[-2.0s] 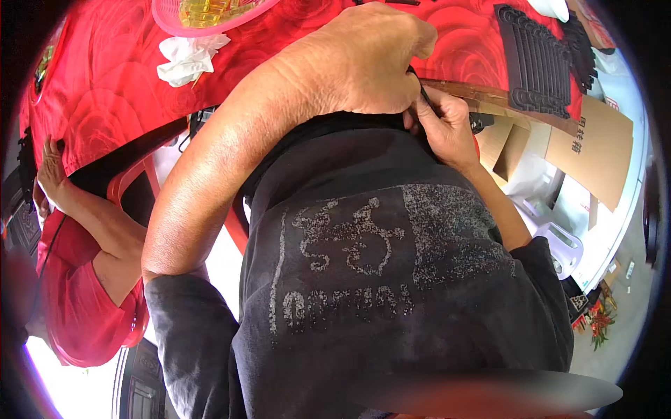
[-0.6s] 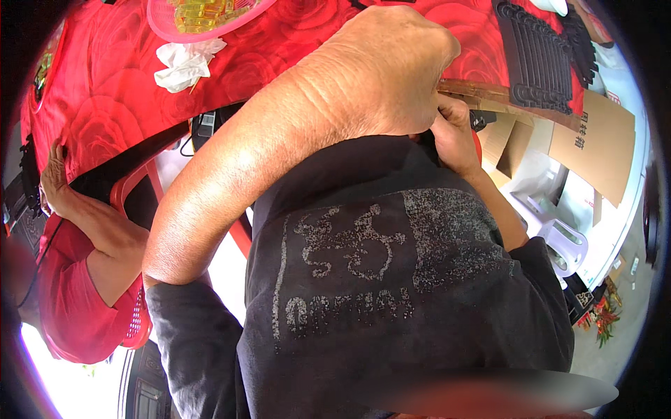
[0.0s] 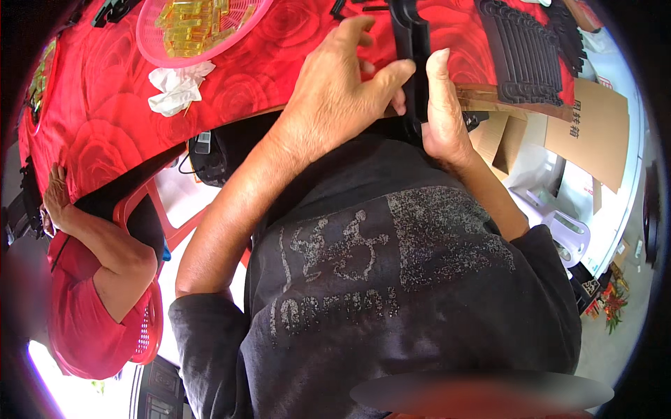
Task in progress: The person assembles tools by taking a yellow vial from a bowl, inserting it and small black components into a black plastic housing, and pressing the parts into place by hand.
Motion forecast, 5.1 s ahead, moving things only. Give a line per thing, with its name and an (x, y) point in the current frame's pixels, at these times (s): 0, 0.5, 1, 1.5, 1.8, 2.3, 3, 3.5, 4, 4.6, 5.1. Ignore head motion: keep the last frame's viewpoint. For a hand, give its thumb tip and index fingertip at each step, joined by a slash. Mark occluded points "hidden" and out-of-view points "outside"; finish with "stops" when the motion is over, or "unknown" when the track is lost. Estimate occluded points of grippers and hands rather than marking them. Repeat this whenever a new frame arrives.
black plastic housing: (413, 61) (399, 58) (401, 57) (406, 78) (406, 79) (414, 83) (416, 80) (409, 72) (408, 69) (416, 69) (420, 67)
left hand: (402, 69)/(366, 25) (395, 88)/(378, 49) (397, 82)/(380, 57) (394, 99)/(377, 82) (396, 107)/(380, 92) (396, 103)/(389, 99) (405, 92)/(391, 94) (404, 88)/(382, 93) (399, 83)/(384, 100) (410, 79)/(398, 93) (413, 76)/(402, 93)
right hand: (439, 48)/(390, 81) (450, 44)/(376, 53) (439, 44)/(377, 36) (466, 41)/(420, 31) (471, 37)/(411, 22) (480, 40)/(417, 24) (486, 37)/(408, 26) (476, 24)/(397, 26) (476, 4)/(422, 1) (490, 3)/(428, 12) (488, 6)/(429, 14)

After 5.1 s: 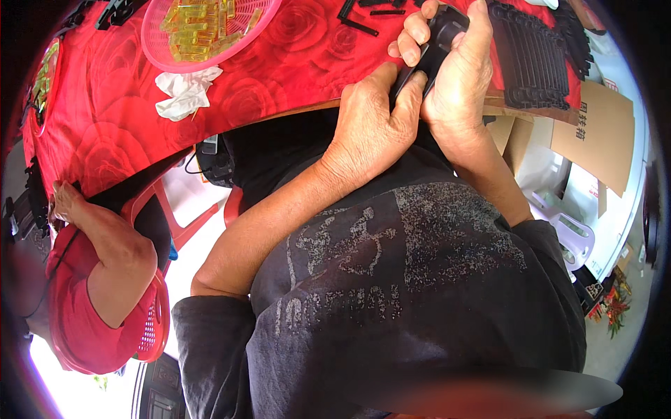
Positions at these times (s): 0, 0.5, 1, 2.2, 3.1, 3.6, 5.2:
black plastic housing: (424, 69) (415, 65) (409, 64) (412, 81) (401, 96) (402, 95) (358, 49)
left hand: (416, 78)/(406, 95) (410, 80)/(403, 101) (400, 78)/(400, 81) (406, 95)/(404, 96) (388, 128)/(394, 108) (387, 115)/(388, 100) (356, 56)/(346, 39)
right hand: (492, 6)/(431, 15) (473, 3)/(420, 14) outside/(412, 16) (473, 12)/(424, 25) (477, 2)/(434, 17) (492, 20)/(457, 21) (367, 101)/(362, 50)

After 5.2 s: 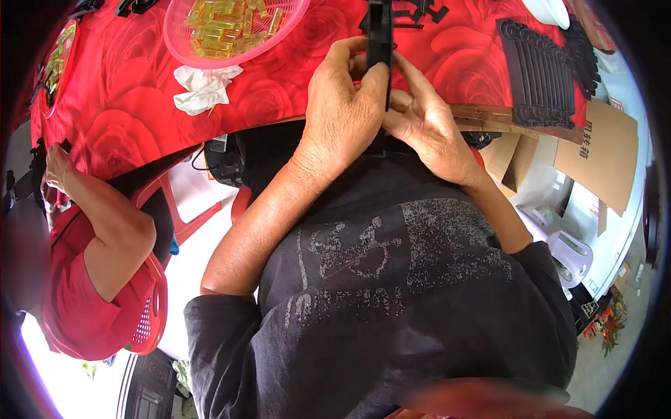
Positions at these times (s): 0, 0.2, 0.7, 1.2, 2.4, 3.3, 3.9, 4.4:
black plastic housing: (380, 61) (397, 75) (420, 94) (418, 103) (441, 109) (437, 119) (434, 121) (439, 118)
left hand: (378, 67)/(368, 50) (392, 86)/(391, 74) (410, 106)/(409, 124) (411, 111)/(409, 134) (432, 116)/(423, 145) (402, 174)/(417, 135) (399, 175)/(414, 139) (404, 172)/(433, 122)
right hand: (386, 113)/(382, 62) (448, 62)/(414, 45) (484, 38)/(448, 28) (482, 46)/(447, 37) (515, 66)/(477, 51) (530, 74)/(487, 54) (518, 72)/(482, 60) (516, 72)/(480, 62)

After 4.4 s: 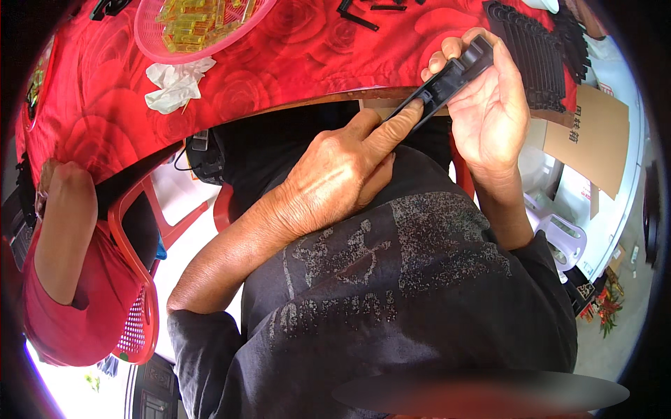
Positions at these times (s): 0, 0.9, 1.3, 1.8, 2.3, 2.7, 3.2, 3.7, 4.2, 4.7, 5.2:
black plastic housing: (426, 100) (420, 106) (421, 99) (425, 101) (423, 101) (421, 96) (424, 91) (430, 90) (436, 90) (435, 88) (437, 93)
left hand: (390, 159)/(419, 105) (386, 166)/(400, 123) (388, 158)/(413, 106) (390, 158)/(416, 107) (390, 155)/(395, 126) (390, 153)/(394, 126) (390, 151)/(396, 119) (391, 145)/(402, 111) (397, 142)/(425, 96) (395, 141)/(425, 97) (398, 146)/(426, 100)
right hand: (506, 50)/(467, 40) (497, 49)/(462, 45) (492, 46)/(458, 40) (494, 49)/(465, 45) (499, 46)/(471, 41) (496, 44)/(467, 35) (495, 47)/(467, 37) (507, 49)/(479, 37) (510, 53)/(483, 42) (505, 50)/(474, 39) (511, 52)/(477, 42)

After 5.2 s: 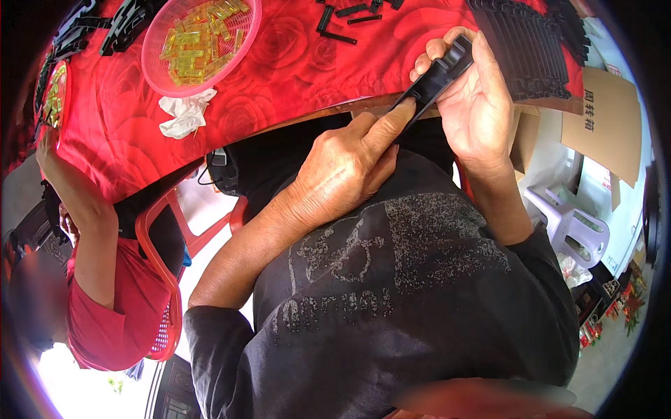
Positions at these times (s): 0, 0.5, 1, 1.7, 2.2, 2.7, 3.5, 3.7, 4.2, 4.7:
left hand: (389, 152)/(409, 105) (392, 146)/(414, 90) (394, 146)/(411, 99) (397, 145)/(412, 99) (394, 151)/(388, 130) (391, 150)/(373, 120) (402, 122)/(397, 130) (405, 119)/(401, 127) (405, 114)/(402, 135) (404, 109)/(404, 130)
right hand: (486, 42)/(449, 38) (481, 37)/(441, 35) (480, 33)/(437, 31) (488, 39)/(452, 35) (496, 40)/(453, 34) (512, 46)/(465, 34) (519, 50)/(466, 31) (516, 51)/(466, 33) (505, 48)/(449, 34) (494, 43)/(437, 35)

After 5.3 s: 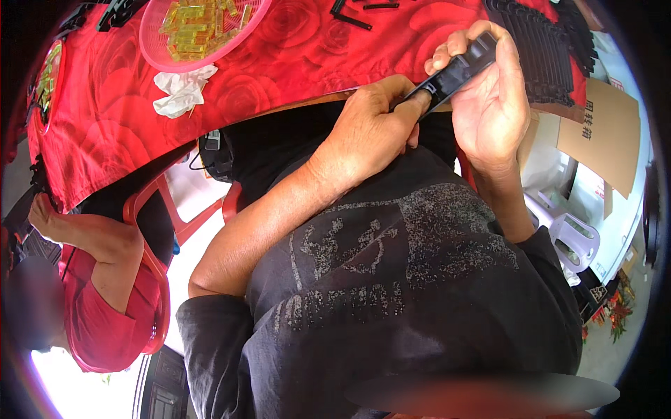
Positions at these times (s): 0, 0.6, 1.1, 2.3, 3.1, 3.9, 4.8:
black plastic housing: (432, 91) (426, 101) (435, 101) (434, 113) (430, 101) (419, 92) (432, 89)
left hand: (423, 97)/(417, 118) (408, 112)/(395, 138) (417, 108)/(404, 131) (406, 125)/(401, 142) (415, 111)/(407, 136) (402, 110)/(393, 106) (398, 136)/(421, 93)
right hand: (512, 47)/(470, 33) (514, 52)/(475, 38) (521, 54)/(482, 39) (516, 66)/(480, 61) (513, 54)/(473, 46) (501, 37)/(472, 35) (496, 43)/(478, 45)

